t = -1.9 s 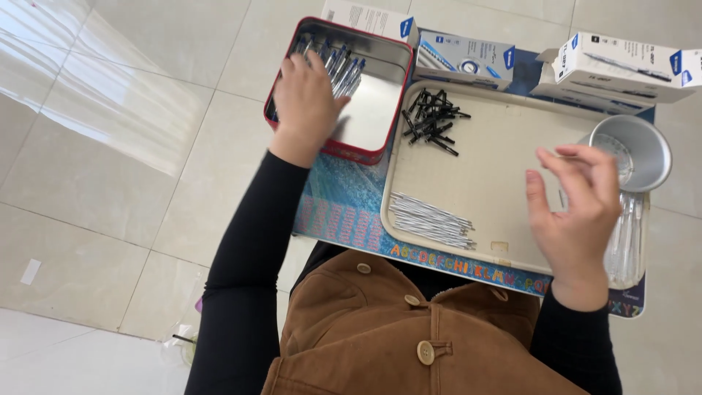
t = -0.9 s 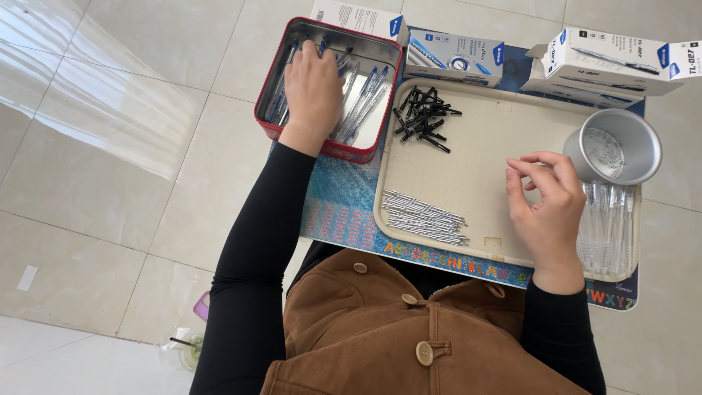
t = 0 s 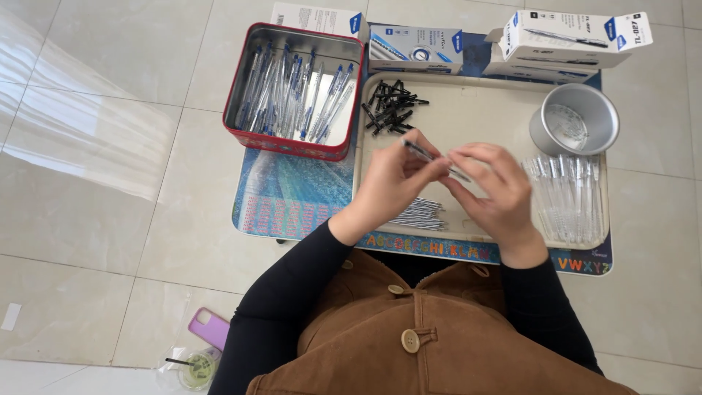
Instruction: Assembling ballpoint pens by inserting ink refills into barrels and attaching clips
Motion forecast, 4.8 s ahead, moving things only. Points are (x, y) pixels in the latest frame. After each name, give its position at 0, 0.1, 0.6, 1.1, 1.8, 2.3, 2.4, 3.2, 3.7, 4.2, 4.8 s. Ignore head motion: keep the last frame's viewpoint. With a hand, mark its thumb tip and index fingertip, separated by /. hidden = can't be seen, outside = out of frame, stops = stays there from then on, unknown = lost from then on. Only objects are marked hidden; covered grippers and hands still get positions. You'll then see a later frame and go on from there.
clear pen barrel: (452, 170) (461, 177) (468, 169) (472, 166) (470, 167) (468, 163) (471, 161) (464, 157) (480, 157) (516, 197) (602, 126)
black pen clip: (416, 149) (417, 159) (439, 162) (442, 161) (442, 164) (426, 156) (409, 152) hidden hidden hidden hidden
striped ink refill: hidden hidden hidden hidden hidden hidden hidden hidden (433, 168) (427, 177) (414, 173)
left hand: (443, 161)/(433, 157) (454, 171)/(444, 163) (425, 159)/(430, 145) (426, 162)/(429, 147) (426, 164)/(426, 157) (411, 148)/(411, 158) (387, 139)/(391, 151) (420, 154)/(432, 148) (414, 171)/(423, 179) (413, 174)/(423, 174) (403, 164)/(409, 165)
right hand: (442, 169)/(450, 152) (442, 167)/(445, 155) (458, 164)/(450, 155) (464, 162)/(458, 156) (460, 164)/(456, 155) (459, 162)/(453, 156) (462, 160)/(455, 154) (468, 155)/(455, 155) (495, 146)/(479, 151) (482, 181)/(482, 156) (570, 129)/(599, 147)

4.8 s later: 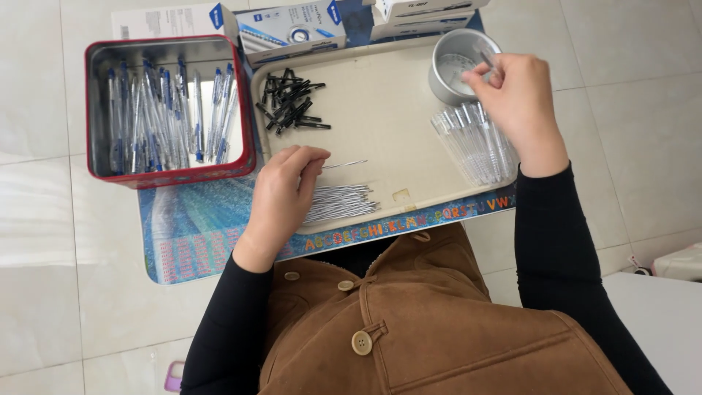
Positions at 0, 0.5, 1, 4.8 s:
clear pen barrel: (493, 68) (523, 125) (512, 136) hidden
left hand: (317, 160)/(324, 158) (314, 164)/(320, 162) (312, 171)/(324, 172) (139, 157)/(149, 138)
right hand: (467, 78)/(495, 89) (528, 129)/(518, 133) (519, 129)/(512, 124) (500, 124)/(495, 124)

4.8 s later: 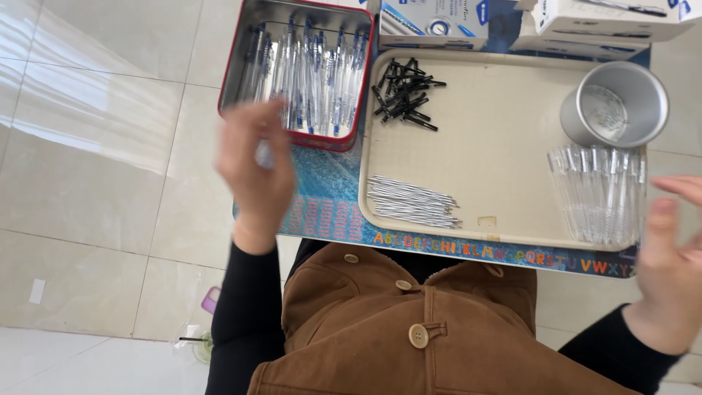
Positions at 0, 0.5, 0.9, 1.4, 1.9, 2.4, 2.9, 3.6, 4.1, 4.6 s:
clear pen barrel: hidden hidden hidden hidden hidden hidden (607, 179) (632, 88) (608, 83) (620, 163)
striped ink refill: hidden hidden hidden hidden hidden hidden hidden (426, 166) (426, 164) (462, 116)
left hand: (272, 120)/(286, 105) (422, 230)/(428, 179) (420, 210)/(427, 182) (352, 143)/(354, 130) (398, 145)/(408, 118) (411, 186)/(409, 178) (412, 184)/(404, 182) (418, 165)/(407, 169) (417, 164)/(406, 168) (445, 121)/(455, 121)
right hand: (648, 193)/(638, 189) (457, 220)/(456, 185) (445, 211)/(445, 189) (450, 207)/(449, 184) (511, 188)/(516, 177) (550, 183)/(560, 187) (613, 180)/(599, 178) (615, 112)/(614, 109) (599, 113)/(603, 109) (571, 146)/(576, 144)

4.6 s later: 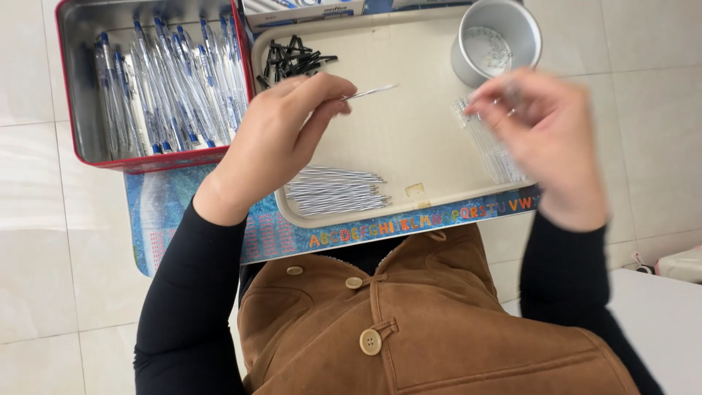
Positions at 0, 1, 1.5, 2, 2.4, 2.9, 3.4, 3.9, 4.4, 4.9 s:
clear pen barrel: (516, 106) (446, 125) (430, 107) (427, 103) (422, 107) (422, 119) (425, 106) (424, 104) (416, 111) (420, 106)
striped ink refill: (353, 95) (376, 119) (360, 90) (359, 90) (365, 94) (413, 114) hidden hidden hidden hidden
left hand: (336, 105)/(348, 102) (342, 107)/(365, 112) (327, 87)/(346, 89) (320, 80)/(342, 84) (322, 76)/(347, 86) (313, 79)/(325, 54) (302, 99)/(309, 116) (359, 101)/(353, 106) (353, 100)/(355, 113) (365, 115)/(352, 86)
right hand: (469, 99)/(474, 97) (414, 129)/(414, 130) (416, 118)/(401, 79) (423, 104)/(423, 65) (419, 106)/(416, 68) (407, 117)/(414, 85) (419, 105)/(417, 96) (419, 104)/(415, 93) (412, 110)/(406, 99) (416, 106)/(411, 95)

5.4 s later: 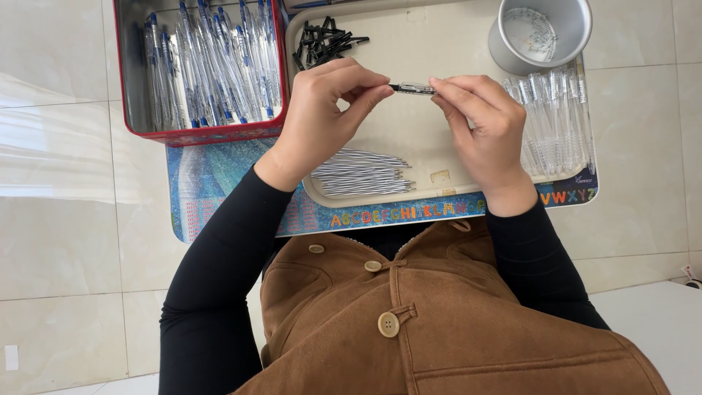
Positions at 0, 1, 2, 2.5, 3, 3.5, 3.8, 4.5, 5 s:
clear pen barrel: (443, 92) (420, 43) (367, 57) (337, 65) (381, 95) (428, 75) (420, 84) (440, 64) (421, 39)
black pen clip: (409, 89) (380, 46) (335, 20) (307, 4) (349, 57) (417, 43) (405, 60) (416, 30) (395, 28)
left hand: (389, 89)/(388, 88) (357, 48)/(358, 54) outside outside/(315, 10) outside/(370, 52) outside/(433, 66) (403, 23)/(429, 75) (386, 3)/(421, 6) (384, 16)/(383, 28)
right hand: (437, 92)/(431, 80) (443, 88)/(476, 45) (494, 76)/(501, 51) (489, 78)/(494, 54) (447, 94)/(446, 82) (428, 105)/(435, 101) (419, 105)/(431, 109) (445, 86)/(451, 86) (461, 77)/(475, 62)

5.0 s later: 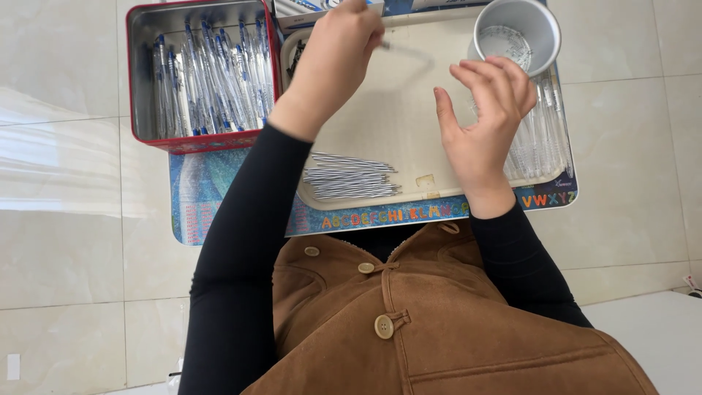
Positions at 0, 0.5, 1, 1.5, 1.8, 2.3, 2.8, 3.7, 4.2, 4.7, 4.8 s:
clear pen barrel: (404, 52) (411, 27) stops
black pen clip: (381, 43) (377, 35) (373, 27) stops
striped ink refill: hidden hidden hidden hidden hidden (357, 157) (363, 126) (364, 112) (401, 85) stops
left hand: (370, 32)/(369, 43) (359, 23)/(376, 33) (326, 82)/(332, 89) (340, 78)/(341, 72) (343, 149)/(338, 144) (344, 163)/(341, 159) (340, 125)/(342, 136) (346, 111)/(341, 124) (386, 76)/(376, 85) stops
right hand: (439, 85)/(451, 72) (442, 88)/(444, 89) (442, 85)/(443, 88) (520, 94)/(522, 93) (492, 142)/(501, 142) (486, 133)/(492, 129) (497, 119)/(501, 124) (509, 48)/(509, 43) (453, 90)/(452, 86) stops

